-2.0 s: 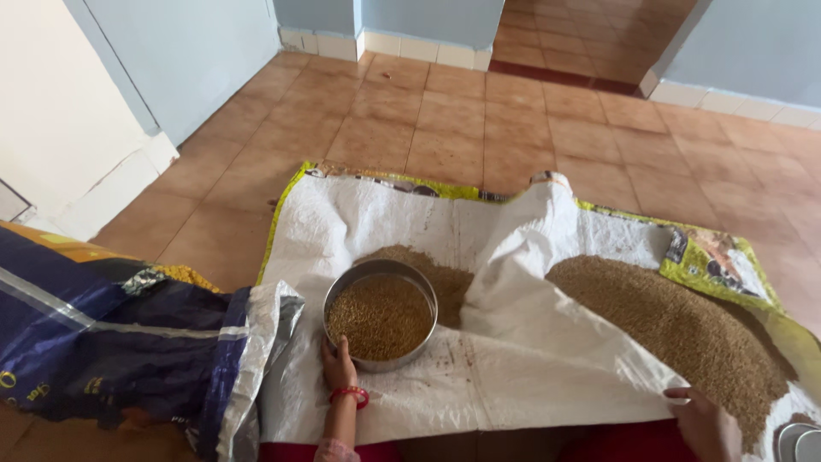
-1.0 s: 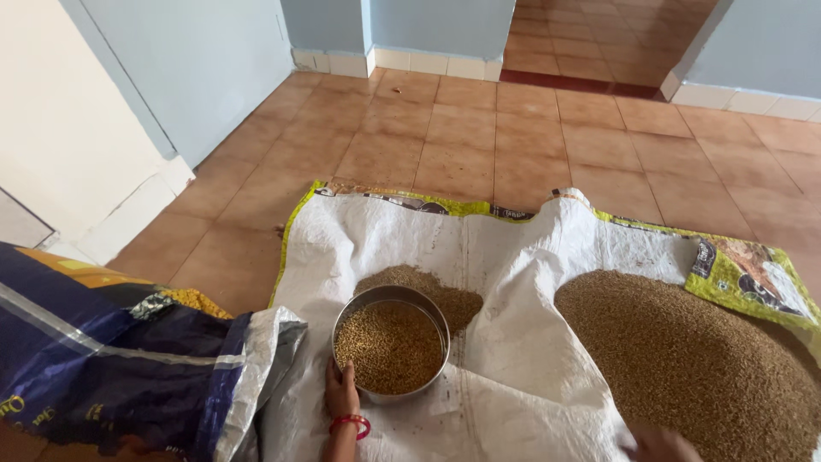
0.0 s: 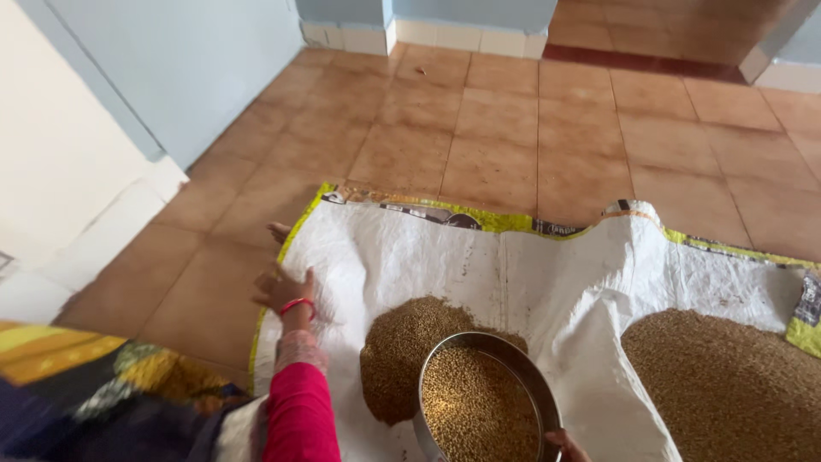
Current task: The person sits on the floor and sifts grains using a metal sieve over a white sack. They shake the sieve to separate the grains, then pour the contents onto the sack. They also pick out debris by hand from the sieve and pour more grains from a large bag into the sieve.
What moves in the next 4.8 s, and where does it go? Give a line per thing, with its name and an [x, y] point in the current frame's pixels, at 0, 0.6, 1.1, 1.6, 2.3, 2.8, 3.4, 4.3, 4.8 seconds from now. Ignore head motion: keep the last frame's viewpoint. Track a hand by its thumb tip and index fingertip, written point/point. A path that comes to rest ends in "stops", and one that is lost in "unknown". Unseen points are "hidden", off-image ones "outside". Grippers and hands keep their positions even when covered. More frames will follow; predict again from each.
round metal sieve: [488, 404] [504, 388] [554, 365] [533, 378] [480, 439] [505, 423] [502, 422] [467, 416] [483, 414]
white woven sack with yellow edge: [571, 353] [574, 344] [599, 389] [597, 423] [588, 399] stops
left hand: [313, 267]/[269, 257] [258, 285]/[246, 296] [415, 352]/[398, 334] outside [403, 440]/[412, 423] [410, 454]/[424, 432] [421, 447]/[416, 427] [401, 442]/[399, 411] [406, 450]/[409, 411]
right hand: [544, 417]/[530, 408] [566, 417]/[562, 406] [596, 406]/[571, 395] [568, 419]/[555, 411] [552, 438]/[532, 436] [565, 423]/[534, 418] [583, 423]/[542, 415] [548, 426]/[533, 414] [573, 422]/[539, 411]

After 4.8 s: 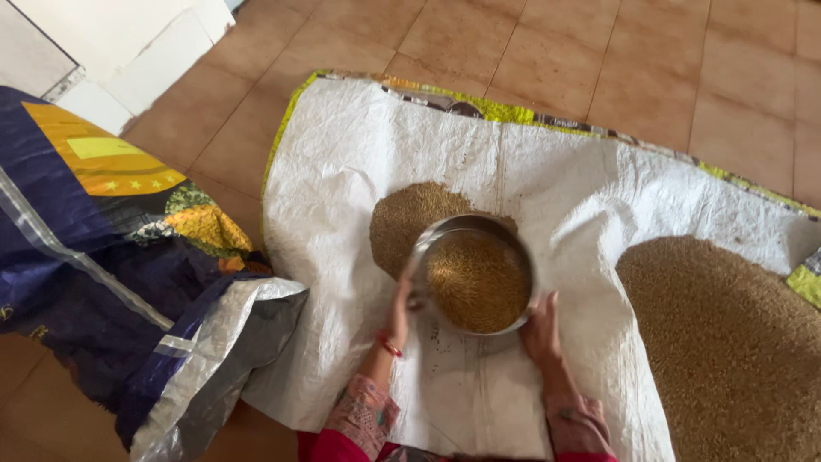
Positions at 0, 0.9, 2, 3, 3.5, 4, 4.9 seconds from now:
round metal sieve: [473, 275] [491, 280] [491, 290] [487, 283] [464, 297] [463, 322] [463, 330]
left hand: [403, 282]/[409, 260] [403, 280]/[418, 263] [395, 284]/[416, 271] [396, 276]/[411, 265] [408, 291]/[403, 265] [418, 298]/[421, 272] [418, 302]/[421, 280]
right hand: [550, 296]/[522, 288] [570, 295]/[530, 284] [558, 304]/[520, 293] [552, 297]/[517, 286] [514, 320]/[514, 296] [515, 325]/[523, 300] [424, 302]/[441, 276]

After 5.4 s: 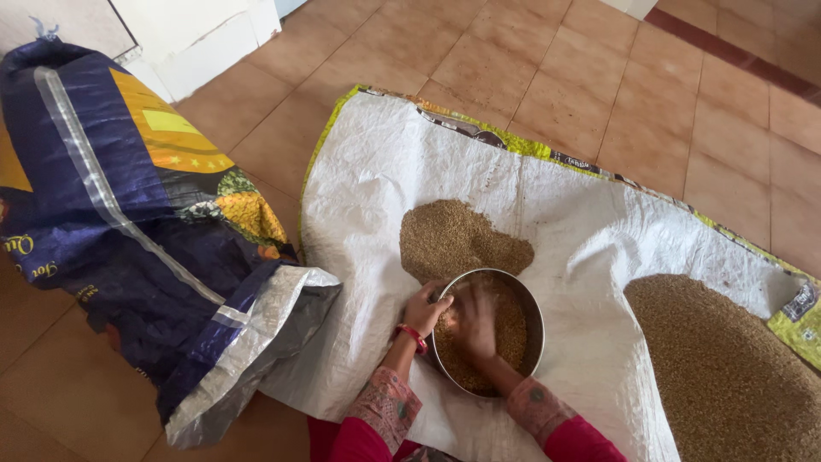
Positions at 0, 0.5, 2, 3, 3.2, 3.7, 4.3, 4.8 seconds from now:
right hand: [449, 315]/[458, 291] [447, 322]/[451, 298] [444, 314]/[452, 289] [461, 310]/[464, 280] [459, 307]/[466, 280] [484, 300]/[519, 294] [456, 315]/[454, 299] [454, 310]/[456, 283]

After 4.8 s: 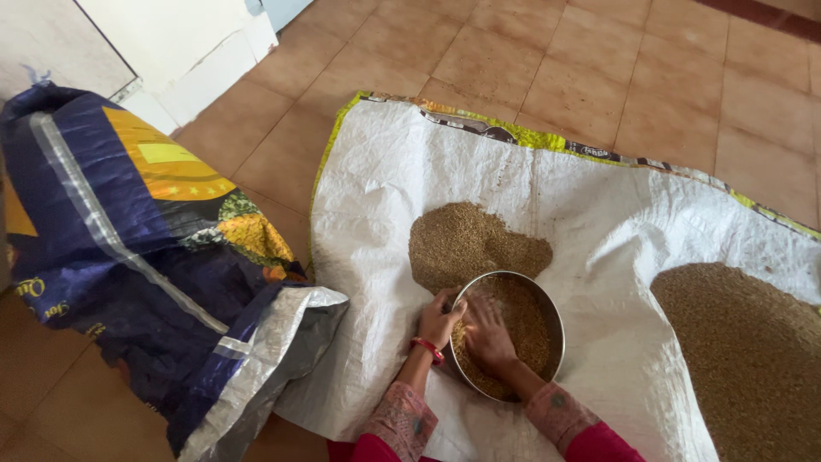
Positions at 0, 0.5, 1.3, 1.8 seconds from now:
left hand: [465, 303]/[460, 290] [454, 297]/[450, 286] [407, 289]/[416, 277] [410, 292]/[414, 277]
right hand: [465, 325]/[466, 296] [522, 321]/[541, 293] [557, 338]/[541, 331] [558, 337]/[544, 329]

